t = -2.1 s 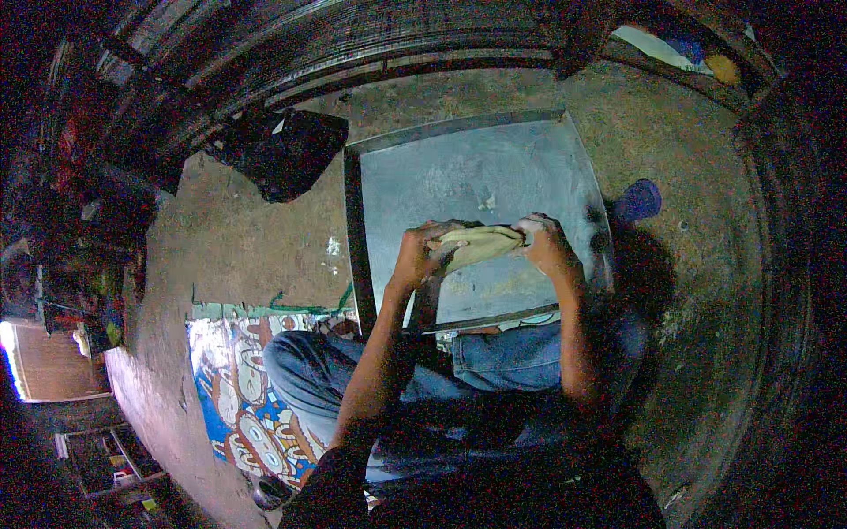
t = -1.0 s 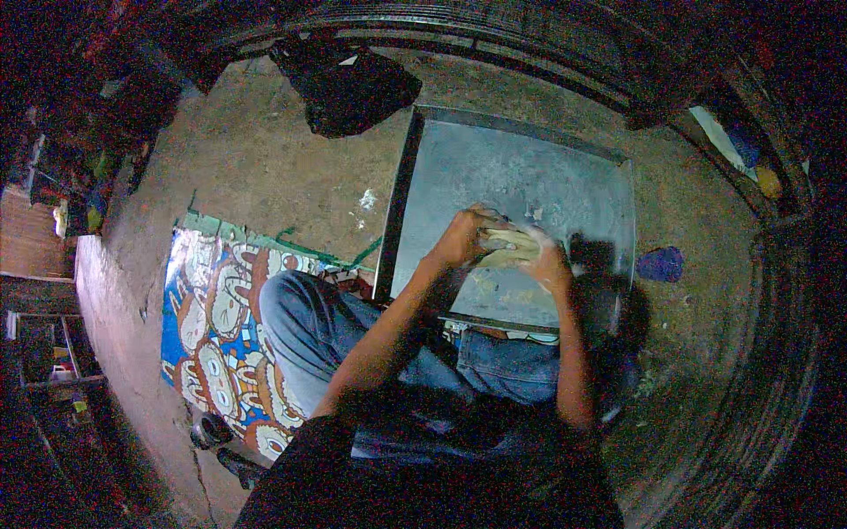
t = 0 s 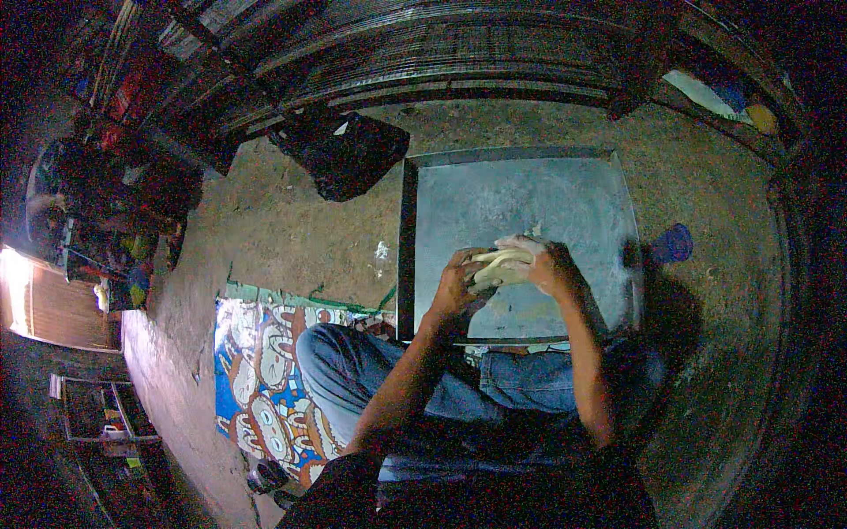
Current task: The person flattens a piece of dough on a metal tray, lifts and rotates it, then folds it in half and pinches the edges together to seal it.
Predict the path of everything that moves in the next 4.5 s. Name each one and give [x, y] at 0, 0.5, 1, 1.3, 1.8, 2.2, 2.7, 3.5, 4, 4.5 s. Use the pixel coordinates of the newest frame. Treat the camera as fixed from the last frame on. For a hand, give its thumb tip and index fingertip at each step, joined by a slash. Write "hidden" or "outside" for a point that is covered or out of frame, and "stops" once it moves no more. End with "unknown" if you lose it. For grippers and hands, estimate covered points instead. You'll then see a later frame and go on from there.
pale yellow folded dough: [500, 267] [495, 265] [496, 267] [500, 267] [499, 272] [502, 270] [510, 266] [516, 266] [526, 266] [525, 266]
left hand: [494, 288]/[493, 263] [495, 280]/[487, 258] [490, 288]/[486, 252] [491, 285]/[478, 256] [494, 285]/[496, 263] [496, 284]/[489, 267] [488, 279]/[485, 267] [507, 286]/[497, 240] [517, 278]/[520, 253] [515, 269]/[517, 252]
right hand: [512, 268]/[508, 249] [512, 270]/[505, 254] [511, 270]/[505, 255] [520, 265]/[517, 252] [506, 281]/[504, 257] [514, 271]/[517, 256] [520, 266]/[526, 249] [527, 276]/[526, 244] [547, 272]/[548, 251] [549, 272]/[547, 254]

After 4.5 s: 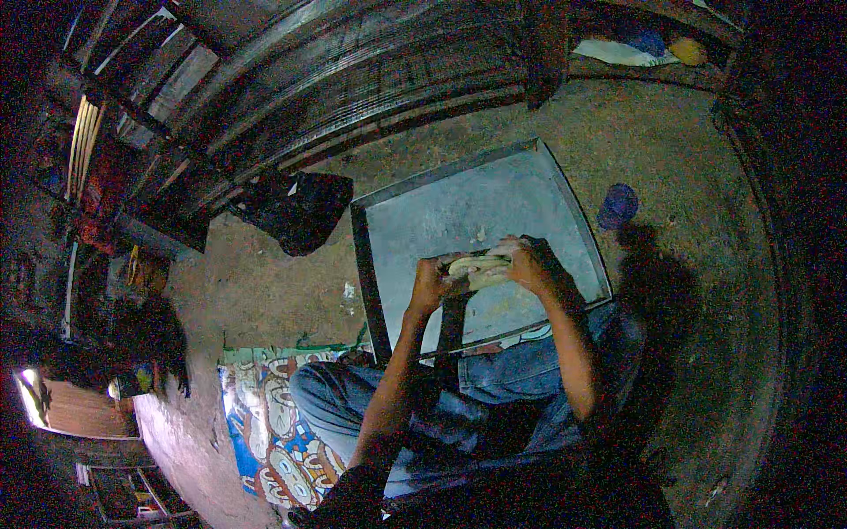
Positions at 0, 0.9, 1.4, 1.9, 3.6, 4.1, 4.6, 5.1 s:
pale yellow folded dough: [478, 270] [462, 264] [482, 270] [485, 276] [479, 335] [491, 322] [504, 319] [494, 316]
left hand: [467, 276]/[466, 259] [436, 252]/[434, 252] [469, 250]/[467, 251] [459, 266]/[458, 264] [451, 325]/[455, 316] [444, 336]/[447, 330] [440, 324]/[451, 317] [432, 315]/[445, 309]
right hand: [503, 269]/[497, 253] [497, 252]/[496, 241] [522, 235]/[505, 233] [527, 231]/[506, 230] [481, 307]/[484, 295] [517, 290]/[522, 276] [533, 287]/[523, 279] [526, 292]/[523, 281]

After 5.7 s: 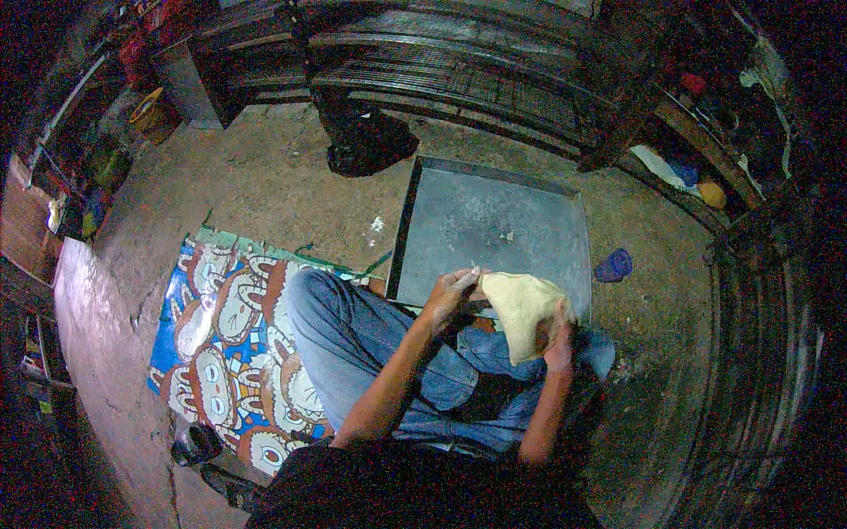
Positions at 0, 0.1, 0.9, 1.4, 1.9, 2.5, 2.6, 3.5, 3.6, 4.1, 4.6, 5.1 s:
pale yellow folded dough: [523, 308] [522, 309] [516, 316] [512, 314] [509, 320] [504, 315] [507, 317] [503, 323] [502, 323] [501, 324] [500, 324] [495, 328]
left hand: [478, 269]/[493, 279] [476, 271]/[488, 280] [484, 281]/[487, 282] [473, 268]/[483, 275] [482, 288]/[480, 284] [487, 285]/[488, 284] [488, 284]/[489, 283] [487, 293]/[483, 289] [485, 290]/[481, 287] [490, 302]/[489, 292] [491, 293]/[486, 289] [492, 304]/[489, 296]
right hand: [564, 304]/[547, 295] [563, 306]/[547, 297] [550, 307]/[535, 300] [549, 307]/[534, 300] [546, 307]/[532, 300] [538, 304]/[528, 297] [537, 303]/[527, 296] [531, 308]/[527, 301] [528, 308]/[524, 301] [522, 310]/[519, 302] [521, 308]/[516, 303] [515, 310]/[510, 306]

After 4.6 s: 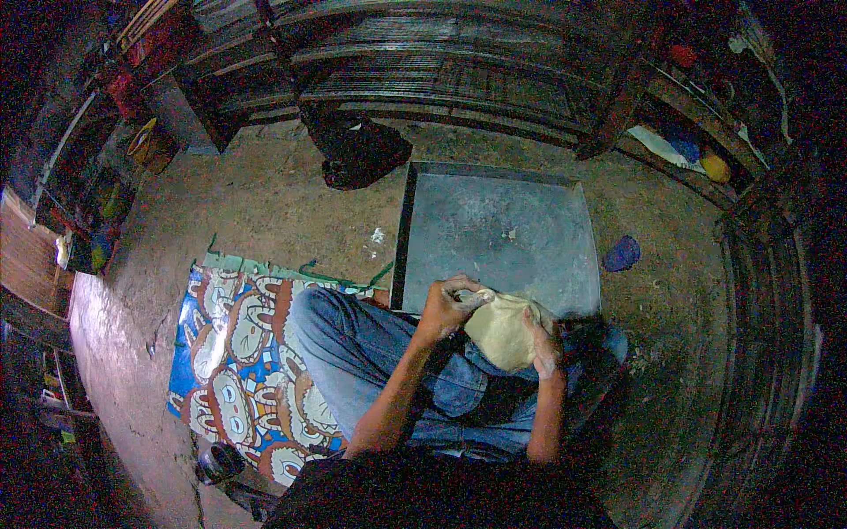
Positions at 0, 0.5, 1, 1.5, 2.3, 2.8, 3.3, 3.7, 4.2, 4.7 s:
pale yellow folded dough: [503, 328] [499, 333] [496, 335] [497, 337] [498, 325] [483, 301] [469, 296] [462, 293] [465, 293] [472, 297]
left hand: [490, 299]/[485, 295] [492, 309]/[489, 301] [486, 305]/[484, 303] [495, 317]/[493, 303] [464, 291]/[474, 266] [484, 312]/[496, 302] [477, 308]/[478, 290] [472, 306]/[473, 289] [475, 309]/[473, 288] [480, 312]/[474, 290]
right hand: [524, 310]/[519, 304] [518, 312]/[513, 307] [514, 316]/[512, 311] [509, 317]/[512, 313] [523, 310]/[524, 302] [508, 291]/[517, 284] [500, 285]/[509, 277] [497, 281]/[501, 278] [506, 280]/[506, 275] [507, 286]/[509, 281]

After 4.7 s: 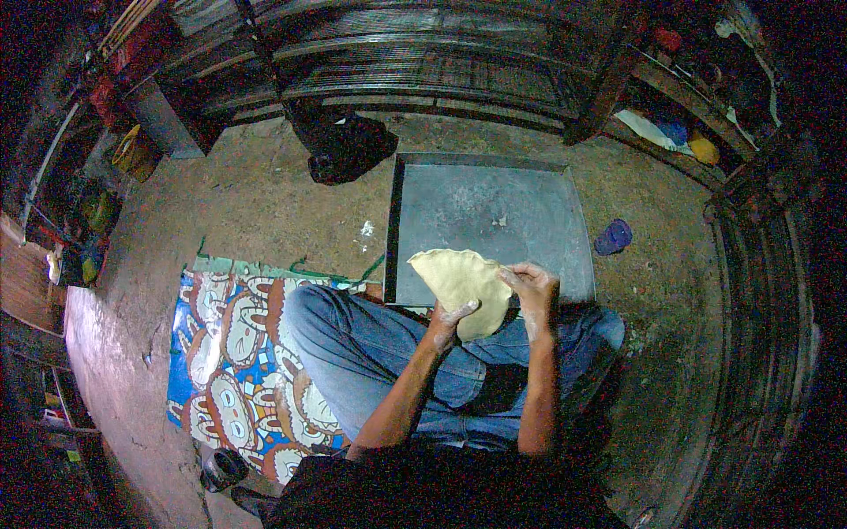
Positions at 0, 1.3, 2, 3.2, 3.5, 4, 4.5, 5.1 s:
pale yellow folded dough: [466, 287] [455, 283] [449, 280] [452, 277] [456, 275] stops
left hand: [475, 302]/[468, 280] [460, 294]/[462, 279] [449, 289]/[459, 279] [450, 286]/[460, 276] [455, 286]/[462, 272] [452, 284]/[465, 268] stops
right hand: [500, 274]/[502, 270] [497, 284]/[499, 281] [489, 290]/[491, 284] [492, 295]/[494, 289] [496, 299]/[497, 293] [497, 302]/[503, 297] stops

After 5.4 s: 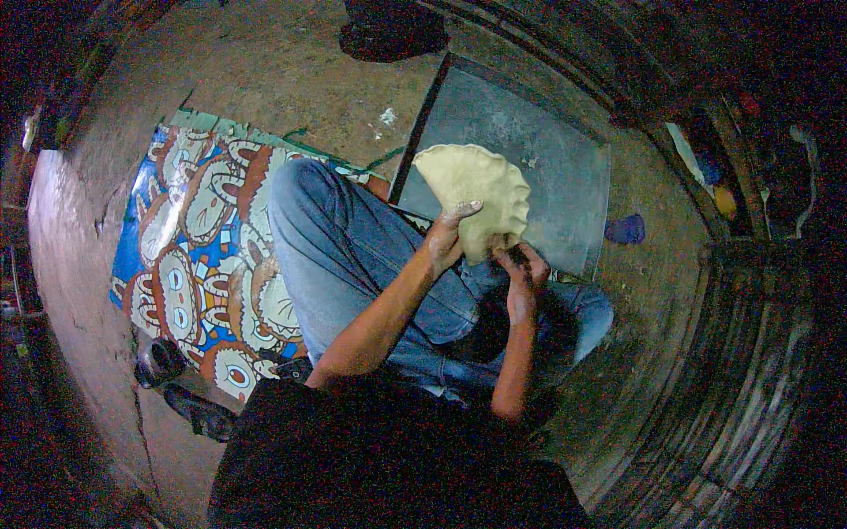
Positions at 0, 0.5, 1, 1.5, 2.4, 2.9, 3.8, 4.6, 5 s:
pale yellow folded dough: [478, 193] [477, 197] [470, 195] [458, 189] [454, 187] [452, 187] [460, 181] stops
left hand: [475, 201]/[487, 193] [477, 200]/[483, 189] [464, 195]/[479, 188] [446, 186]/[466, 177] [440, 183]/[461, 170] [433, 180]/[460, 170] [438, 175]/[466, 168] [440, 170]/[467, 162] [440, 169]/[466, 161]
right hand: [500, 250]/[509, 245] [502, 249]/[505, 243] [495, 252]/[492, 249] [481, 250]/[479, 247] [479, 249]/[476, 246] [471, 253]/[469, 252] [468, 250]/[466, 245] [469, 246]/[467, 241] [461, 248]/[459, 245]

